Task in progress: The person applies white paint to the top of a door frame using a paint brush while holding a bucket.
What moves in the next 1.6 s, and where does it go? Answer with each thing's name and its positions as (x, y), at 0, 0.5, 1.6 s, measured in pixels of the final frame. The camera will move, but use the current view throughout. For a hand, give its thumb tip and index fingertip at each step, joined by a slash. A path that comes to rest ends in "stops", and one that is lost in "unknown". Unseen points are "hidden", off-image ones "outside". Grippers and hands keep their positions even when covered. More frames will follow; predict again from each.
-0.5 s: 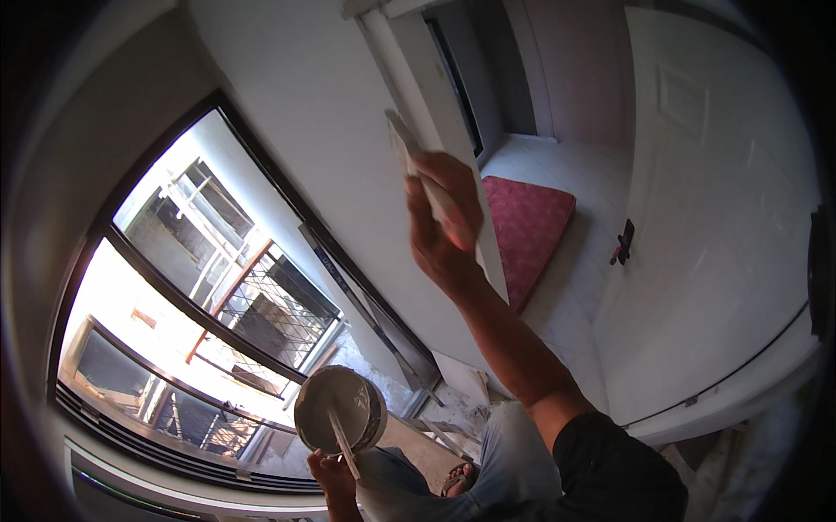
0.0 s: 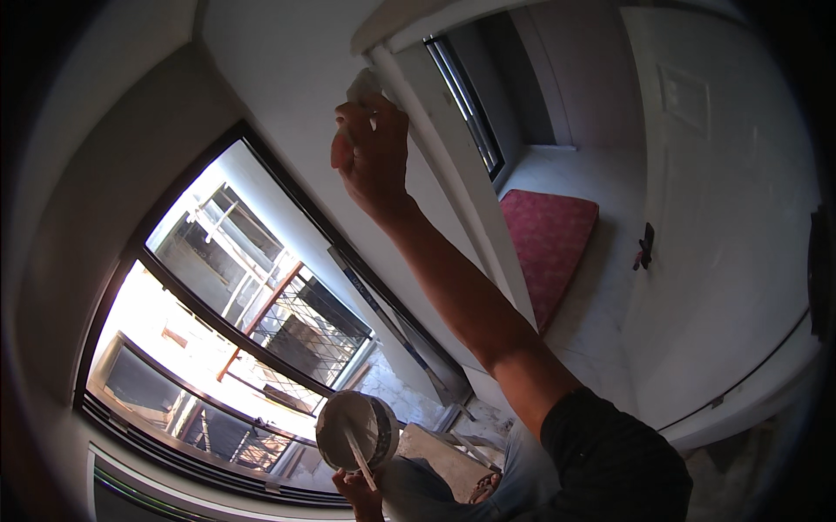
paint brush: (359, 99) (352, 78) (357, 74)
left hand: (338, 470)/(354, 467) (332, 470)/(354, 455) (367, 471)/(342, 465)
right hand: (345, 133)/(341, 112) (335, 116)/(327, 91) (339, 109)/(334, 84)

